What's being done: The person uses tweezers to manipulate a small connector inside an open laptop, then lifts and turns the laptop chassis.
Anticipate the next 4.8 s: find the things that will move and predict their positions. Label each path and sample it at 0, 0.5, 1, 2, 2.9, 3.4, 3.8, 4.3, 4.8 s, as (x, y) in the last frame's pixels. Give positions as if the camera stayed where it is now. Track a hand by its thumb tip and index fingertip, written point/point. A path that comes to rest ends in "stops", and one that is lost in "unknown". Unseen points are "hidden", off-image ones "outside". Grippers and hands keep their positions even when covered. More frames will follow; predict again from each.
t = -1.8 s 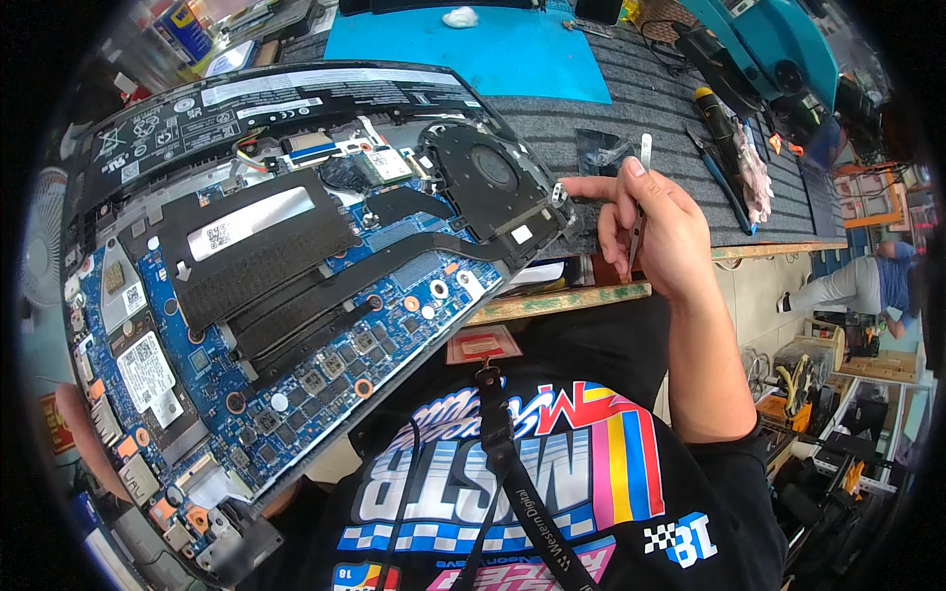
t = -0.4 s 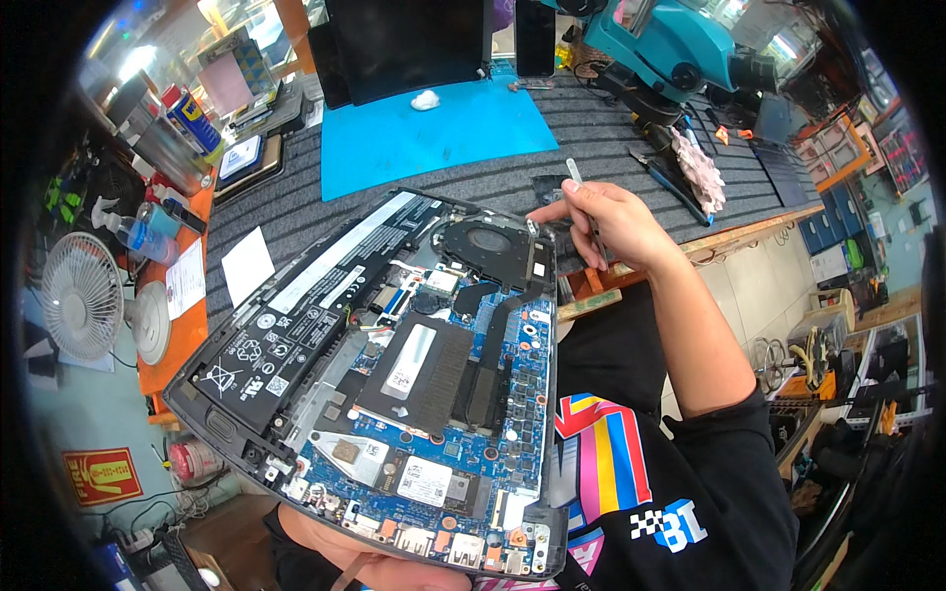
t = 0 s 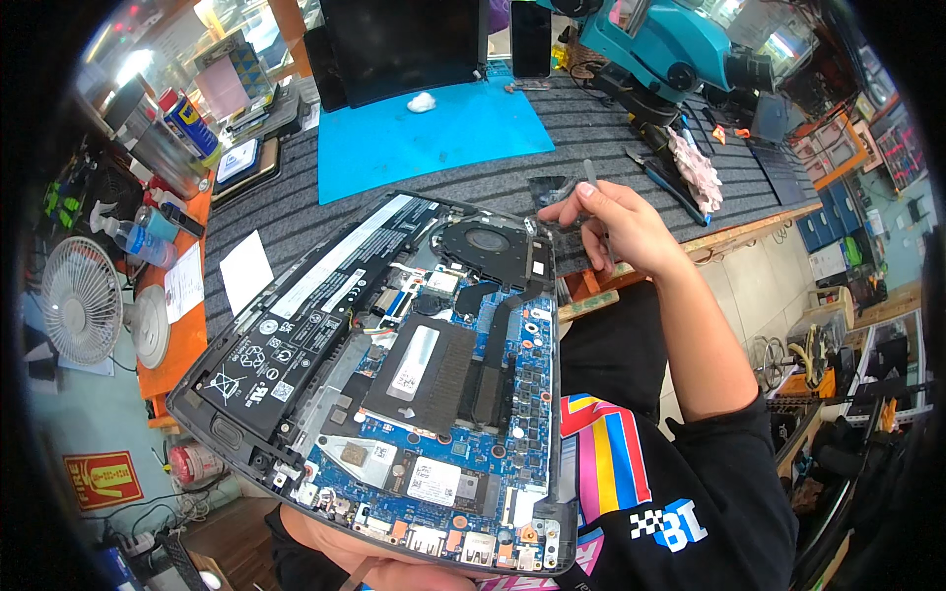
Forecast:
open laptop chassis: (406, 372) (410, 370) (405, 369) (386, 362) (345, 286) (338, 271) (359, 247) (375, 227) (382, 229)
long metal tweezers: (599, 211) (575, 221) (571, 231) (563, 228) (557, 243) (536, 242) (560, 215) stops
left hand: (466, 578)/(487, 551) (472, 579)/(492, 558) (465, 574)/(484, 533) (350, 508)/(318, 425) (193, 406)/(206, 326) (190, 333)/(212, 325) (228, 289)/(244, 288) (255, 250)/(255, 251) (265, 267)/(263, 259)
right hand: (577, 189)/(574, 227) (567, 252)/(557, 228) (564, 253)/(555, 229) (559, 254)/(554, 231) (543, 281)/(541, 224) (507, 281)/(505, 222) (529, 248)/(521, 207) (529, 241)/(526, 203) (532, 244)/(529, 207)

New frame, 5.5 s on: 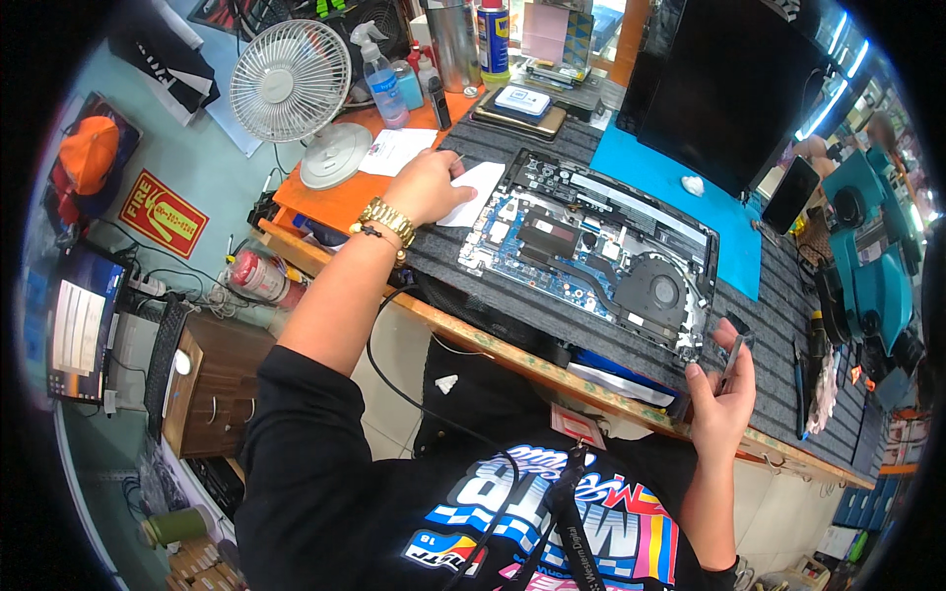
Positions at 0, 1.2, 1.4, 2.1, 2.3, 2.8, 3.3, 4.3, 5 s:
open laptop chassis: (594, 251) (595, 242) (620, 263) stops
long metal tweezers: (729, 365) (711, 353) (749, 359) (778, 379) (787, 382) (777, 406) (781, 406) (743, 349) (740, 341)
slim flat metal tool: hidden (458, 193) (503, 208) (692, 289) (683, 312) (658, 365) (664, 363) (652, 381) (651, 384)
white paper card: (473, 194) (421, 169) stops
left hand: (470, 192)/(452, 174) (473, 197)/(459, 215) (474, 179)/(472, 201) (693, 310)/(677, 308) (693, 333)/(692, 324) (654, 359)/(677, 345) (653, 362)/(681, 344) (646, 361)/(682, 362) (648, 363)/(681, 364)
right hand: (691, 369)/(718, 330) (671, 372)/(711, 317) (729, 362)/(728, 339) (782, 368)/(762, 368) (792, 372)/(773, 385) (805, 383)/(780, 391) (764, 403)/(768, 396) (729, 341)/(719, 345) (727, 332)/(719, 339)

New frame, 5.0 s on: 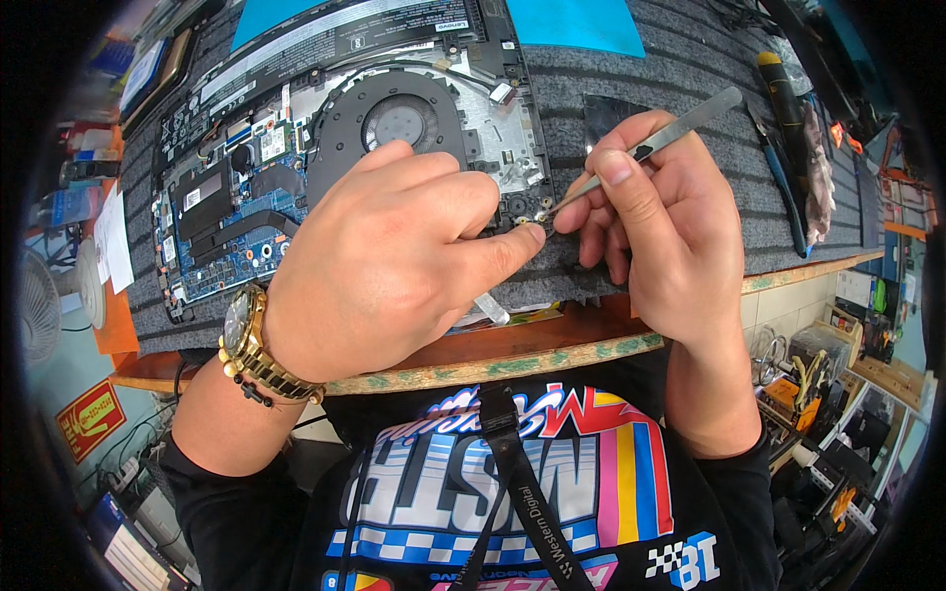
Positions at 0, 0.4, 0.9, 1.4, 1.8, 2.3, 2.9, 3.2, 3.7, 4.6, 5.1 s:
slim flat metal tool: (491, 309) (493, 308) (493, 308) (493, 308) (493, 308) (505, 329) hidden hidden hidden (511, 241) (515, 231)

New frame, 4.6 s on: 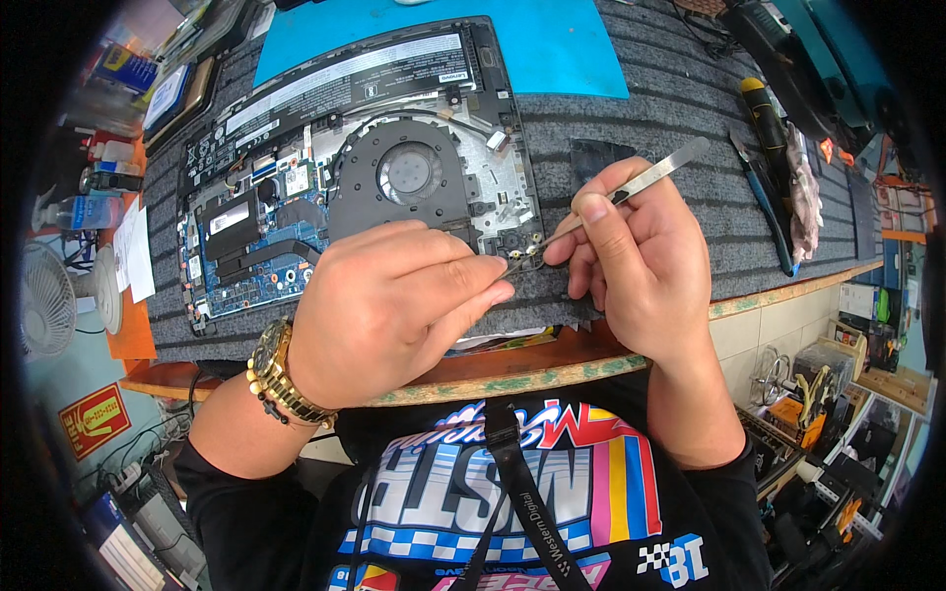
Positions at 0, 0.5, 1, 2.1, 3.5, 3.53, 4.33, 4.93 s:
long metal tweezers: (621, 194) (629, 198) (635, 201) (734, 283) (679, 245) (679, 243) (712, 271) (750, 235)
left hand: (495, 299)/(495, 270) (494, 291)/(490, 269) (496, 288)/(490, 269) (496, 288)/(488, 270) (495, 284)/(486, 269) (495, 285)/(486, 268) (497, 295)/(489, 281) (496, 277)/(487, 268)
right hand: (583, 191)/(580, 202) (589, 195)/(583, 207) (603, 190)/(594, 204) (723, 275)/(720, 256) (642, 244)/(670, 204) (642, 244)/(670, 204) (685, 263)/(698, 250) (747, 228)/(735, 221)

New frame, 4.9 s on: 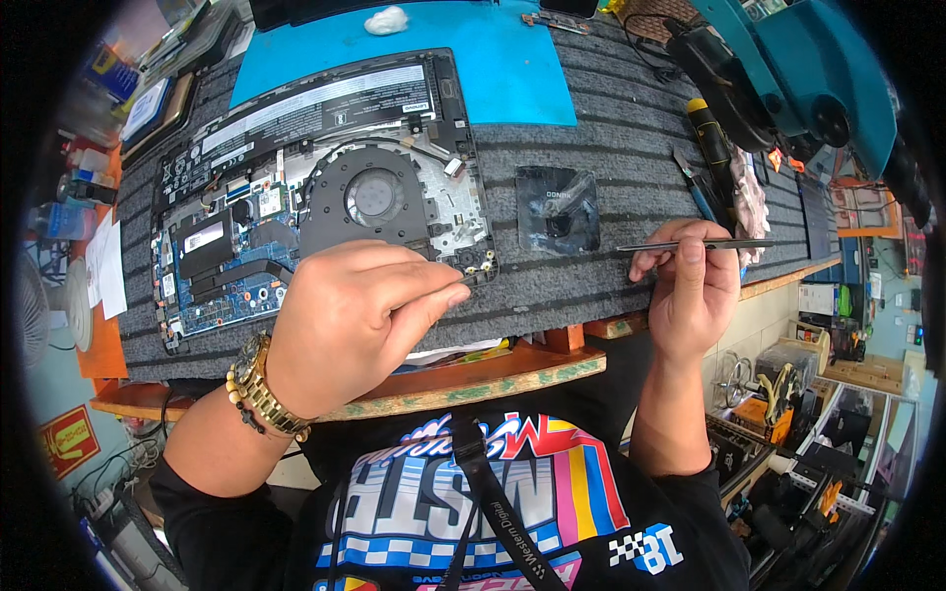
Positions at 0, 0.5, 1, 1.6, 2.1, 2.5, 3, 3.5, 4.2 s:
long metal tweezers: (692, 244) (686, 243) (649, 274) (619, 285) (615, 285) (606, 290) (607, 293) (611, 291) (637, 271)
right hand: (689, 238)/(677, 233) (677, 244)/(675, 228) (624, 273)/(631, 252) (605, 279)/(599, 258) (601, 284)/(595, 262) (595, 293)/(588, 270) (593, 295)/(588, 271) (596, 293)/(592, 270) (641, 284)/(635, 241)

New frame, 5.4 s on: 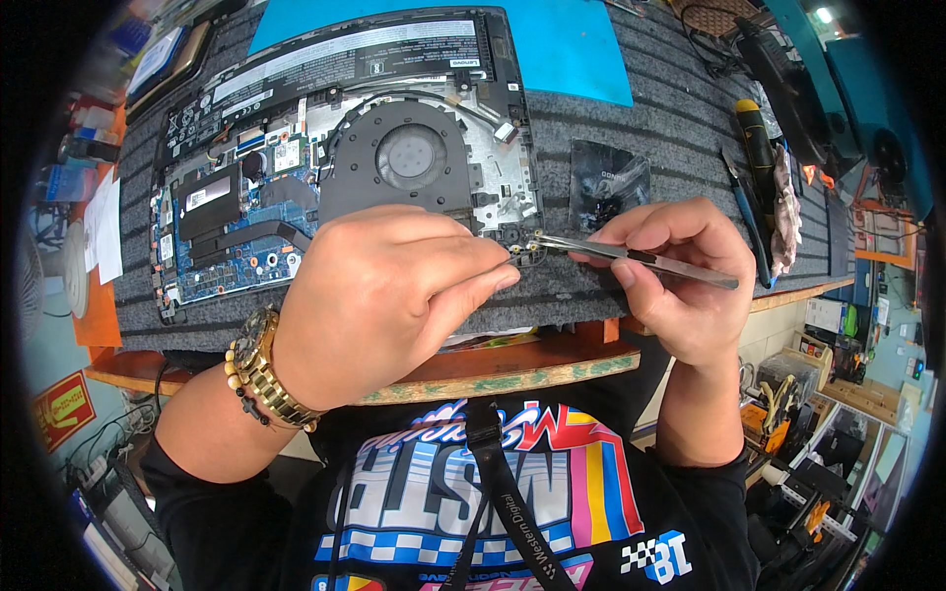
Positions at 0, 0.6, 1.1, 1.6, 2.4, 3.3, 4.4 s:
long metal tweezers: (639, 260) (637, 260) (637, 271) (657, 256) (632, 243) (628, 231) (644, 248)
right hand: (616, 266)/(631, 241) (615, 265)/(627, 243) (610, 274)/(615, 255) (623, 250)/(620, 243) (580, 229)/(573, 236) (578, 217)/(572, 235) (593, 226)/(580, 240)

